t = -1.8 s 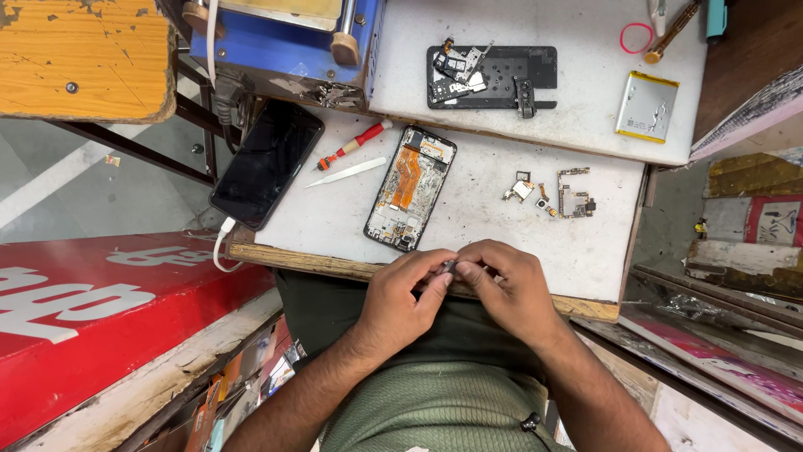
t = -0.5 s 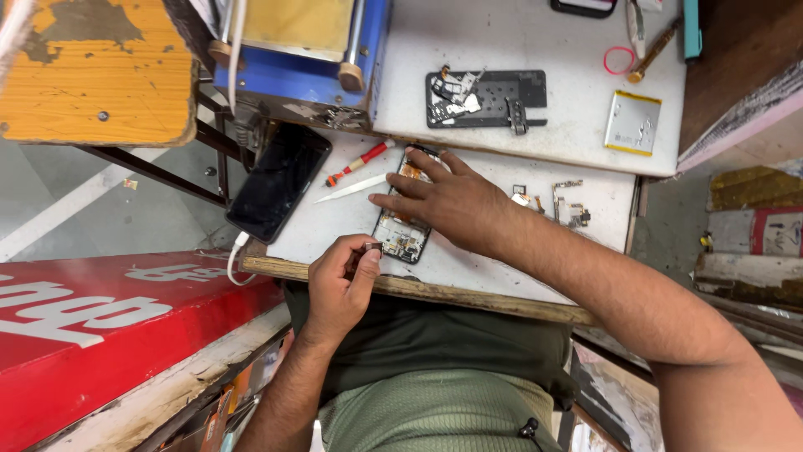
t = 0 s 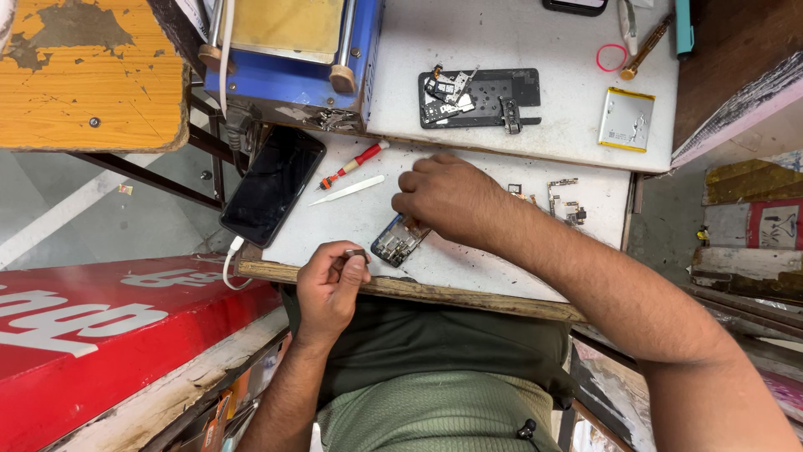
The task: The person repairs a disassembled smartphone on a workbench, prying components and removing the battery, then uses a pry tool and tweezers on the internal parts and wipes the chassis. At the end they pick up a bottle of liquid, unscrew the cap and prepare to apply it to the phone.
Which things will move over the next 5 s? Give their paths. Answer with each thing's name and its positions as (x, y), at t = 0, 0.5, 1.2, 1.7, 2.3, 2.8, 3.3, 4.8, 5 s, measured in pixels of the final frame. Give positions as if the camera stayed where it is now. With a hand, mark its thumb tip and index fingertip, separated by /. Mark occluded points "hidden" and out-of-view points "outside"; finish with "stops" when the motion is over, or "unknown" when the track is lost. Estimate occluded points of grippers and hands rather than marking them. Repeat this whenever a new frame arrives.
small thin metal pry blade: (355, 254) (377, 239) hidden hidden hidden (411, 216) (416, 213) hidden hidden
left hand: (361, 260)/(361, 252) (376, 247)/(377, 230) (413, 219)/(407, 205) (418, 228)/(416, 215) (412, 228)/(409, 215) stops
right hand: (415, 219)/(411, 211) (425, 206)/(415, 188) (433, 276)/(449, 224) (430, 285)/(446, 232) (423, 289)/(443, 239) (533, 395)/(548, 367) (546, 368)/(556, 356) (436, 288)/(444, 243) (436, 287)/(444, 244)

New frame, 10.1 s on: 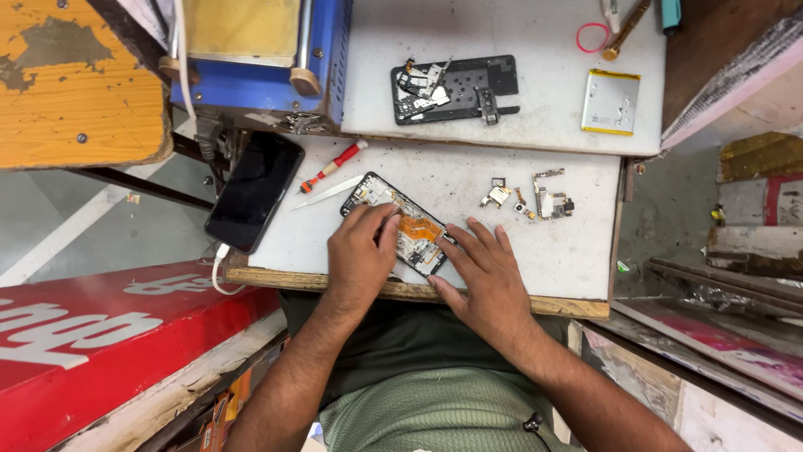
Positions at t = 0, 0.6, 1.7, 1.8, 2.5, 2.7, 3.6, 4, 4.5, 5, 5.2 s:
small thin metal pry blade: (395, 211) hidden (457, 265) (458, 266) (457, 260) (460, 267) (414, 225) (412, 220) hidden hidden hidden
left hand: (395, 217)/(390, 204) (406, 217)/(402, 209) (459, 275)/(455, 262) (458, 276)/(455, 263) (453, 268)/(456, 249) (455, 276)/(461, 255) (409, 232)/(410, 216) (408, 227)/(406, 213) (404, 221)/(401, 206) (415, 226)/(413, 214) (413, 226)/(412, 212)
right hand: (435, 282)/(443, 241) (434, 282)/(442, 242) (468, 271)/(469, 258) (469, 271)/(472, 261) (495, 258)/(497, 241) (473, 265)/(473, 258) (440, 266)/(443, 233) (435, 274)/(446, 233) (434, 281)/(448, 234) stops

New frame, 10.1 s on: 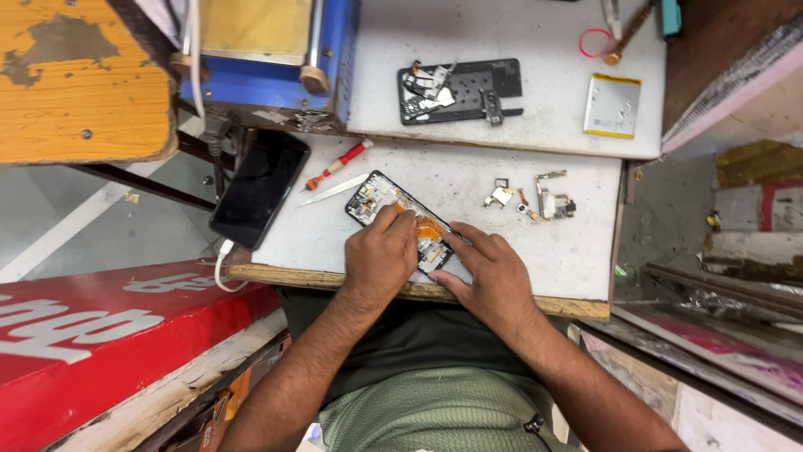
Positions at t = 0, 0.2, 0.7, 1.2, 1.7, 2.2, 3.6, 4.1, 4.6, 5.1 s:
open phone chassis with orange flex cable: (400, 223) (399, 223) (400, 223) (402, 222) (404, 221) (402, 223) (404, 223) (405, 224) (407, 214) (442, 203)
small thin metal pry blade: hidden hidden hidden (407, 217) (412, 218) (417, 229) (383, 219) hidden hidden hidden
left hand: (413, 223)/(411, 213) (411, 223)/(409, 214) (413, 224)/(412, 216) (406, 225)/(405, 211) (415, 226)/(411, 213) (419, 235)/(415, 230) (390, 230)/(387, 218) (390, 244)/(386, 238) (406, 267)/(401, 259) (425, 257)/(426, 252)
right hand: (435, 280)/(448, 234) (435, 280)/(447, 235) (434, 279)/(447, 234) (440, 229)/(447, 208) (440, 224)/(441, 206) (428, 240)/(428, 227) (454, 258)/(444, 224) (419, 263)/(419, 212) (449, 234)/(435, 222) (454, 235)/(489, 182)

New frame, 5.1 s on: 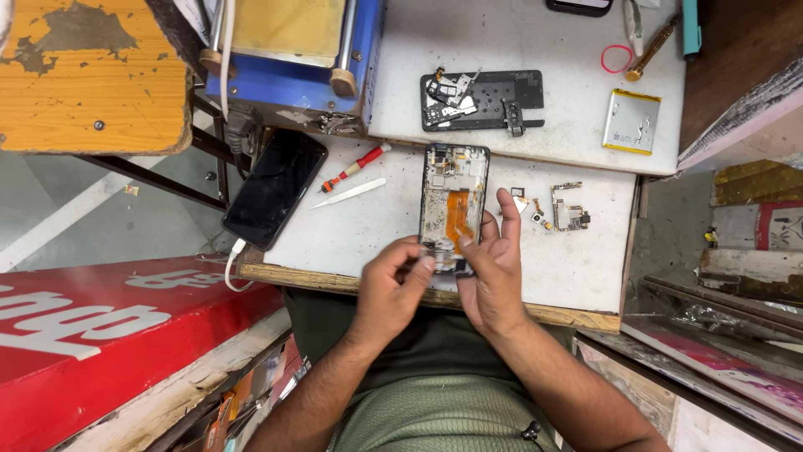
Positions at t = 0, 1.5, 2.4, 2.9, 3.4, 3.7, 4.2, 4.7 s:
open phone chassis with orange flex cable: (453, 210) (398, 231) stops
left hand: (433, 263)/(434, 258) (395, 217)/(395, 204) (410, 235)/(411, 225) (404, 236)/(408, 229) (407, 241)/(411, 229) (407, 239)/(407, 234) stops
right hand: (464, 242)/(499, 191) (426, 291)/(435, 239) stops

